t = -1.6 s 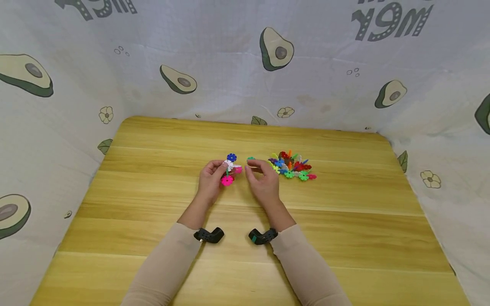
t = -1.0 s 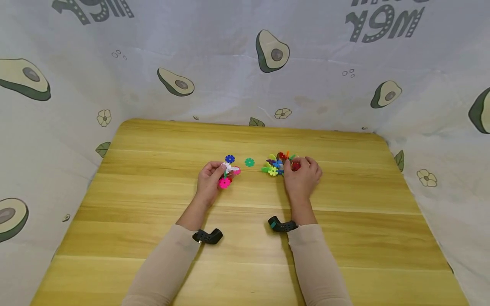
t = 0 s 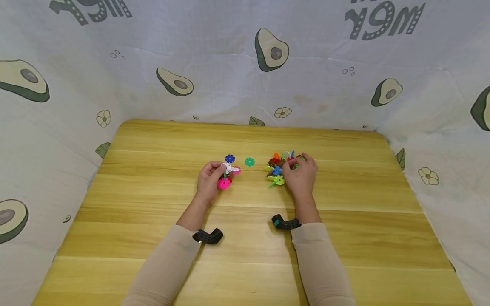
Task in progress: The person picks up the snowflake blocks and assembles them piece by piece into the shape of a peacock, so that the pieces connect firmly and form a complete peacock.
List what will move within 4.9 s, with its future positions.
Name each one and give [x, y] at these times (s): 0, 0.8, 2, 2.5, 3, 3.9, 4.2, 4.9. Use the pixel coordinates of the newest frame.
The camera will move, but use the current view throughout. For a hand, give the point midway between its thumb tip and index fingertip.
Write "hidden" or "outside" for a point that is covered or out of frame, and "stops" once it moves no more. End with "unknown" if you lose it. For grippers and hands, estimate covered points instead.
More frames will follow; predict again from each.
large multicolored snowflake block assembly: [281, 167] [269, 164] [257, 169] [256, 170] [254, 169] [271, 163] [282, 162] [293, 163]
small white and pink snowflake block cluster: [227, 173] [232, 173] [244, 178] [245, 177] [243, 176] hidden hidden hidden
left hand: [233, 166] [237, 168] [248, 175] [251, 176] [247, 175] [243, 170] [241, 172] [238, 173]
right hand: [298, 166] [278, 153] [265, 162] [264, 162] [260, 159] [293, 153] [304, 152] [328, 153]

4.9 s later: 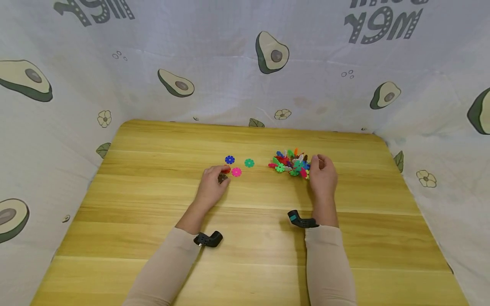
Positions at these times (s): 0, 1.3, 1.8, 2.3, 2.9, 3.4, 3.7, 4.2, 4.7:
green snowflake disc: [249, 162] [249, 162] [249, 162] [249, 162] [249, 162] [249, 162] [249, 162] [248, 160] [243, 173]
pink snowflake disc: [236, 172] [236, 174] [234, 173] [236, 173] [236, 175] [235, 171] [236, 170] [231, 167] [225, 162]
brown snowflake disc: [222, 178] hidden [226, 173] [228, 172] [229, 173] [228, 171] [229, 170] [224, 168] [223, 169]
left hand: [238, 174] [233, 171] [231, 170] [232, 169] [235, 171] [233, 167] [233, 167] [227, 162] [228, 163]
right hand: [327, 154] [245, 174] [243, 175] [243, 175] [242, 176] [242, 174] [243, 172] [250, 168] [248, 171]

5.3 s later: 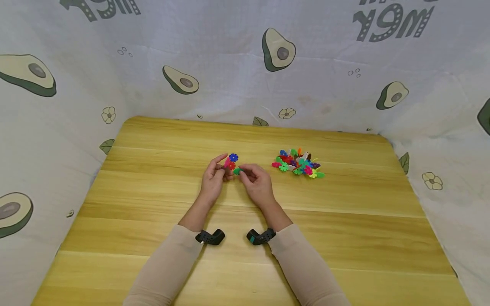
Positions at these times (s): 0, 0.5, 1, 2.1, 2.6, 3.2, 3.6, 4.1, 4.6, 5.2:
green snowflake disc: [237, 171] [235, 172] [235, 171] [237, 171] [224, 156] [226, 153] [224, 153] [227, 156] stops
pink snowflake disc: [227, 162] [229, 165] [229, 164] [229, 165] [212, 158] [216, 160] [216, 162] [219, 163] [221, 165] [223, 166]
red snowflake disc: [232, 166] [232, 166] [232, 166] [232, 166] [229, 169] [232, 176] [233, 173] [235, 170] stops
brown snowflake disc: [228, 173] [228, 174] [228, 172] [232, 172] [220, 161] [225, 160] [225, 161] [228, 163] [230, 164] [232, 165]
left hand: [234, 161] [235, 163] [234, 162] [237, 164] [221, 157] [225, 161] [228, 163] [234, 163] [237, 164] [238, 167]
right hand: [247, 170] [247, 173] [247, 173] [247, 170] [239, 176] [239, 177] [241, 175] [247, 167] [245, 170] [245, 172]

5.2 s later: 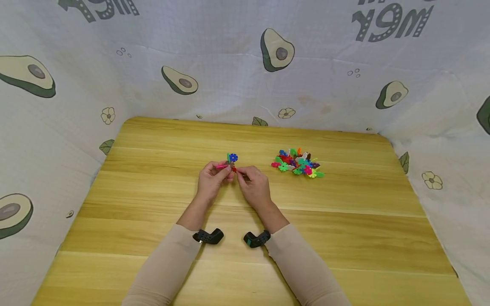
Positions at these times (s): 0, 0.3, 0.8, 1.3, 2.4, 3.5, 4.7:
large multicolored snowflake block assembly: [296, 164] [296, 164] [296, 164] [296, 164] [296, 164] [296, 164] [287, 161]
blue snowflake disc: [233, 157] [233, 157] [233, 156] [237, 164] [235, 166] stops
green snowflake disc: [228, 157] [227, 157] [213, 155] [211, 159] [219, 168] [222, 181] [223, 182]
pink snowflake disc: [222, 167] [220, 167] [212, 167] [211, 168] hidden hidden hidden
red snowflake disc: [234, 169] [233, 168] [226, 164] [224, 164] [227, 163] [227, 167] [228, 168]
brown snowflake disc: [231, 165] [230, 164] [219, 161] [217, 161] hidden hidden hidden
left hand: [237, 167] [235, 165] [226, 162] [228, 162] [236, 164] stops
right hand: [244, 172] [244, 170] [239, 161] [245, 162] [244, 168] [247, 166] [310, 154]

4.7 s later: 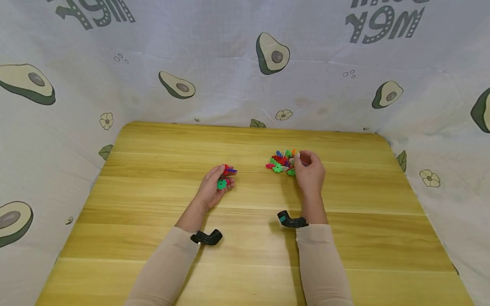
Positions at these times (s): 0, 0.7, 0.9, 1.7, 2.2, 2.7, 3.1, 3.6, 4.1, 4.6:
large multicolored snowflake block assembly: [285, 162] [266, 177] [265, 177] [257, 174] [251, 173] [248, 173] [247, 174] [245, 175] [243, 177] hidden
right hand: [307, 154] [278, 168] [276, 170] [270, 169] [264, 167] [262, 169] [261, 169] [257, 173] [256, 175] unknown

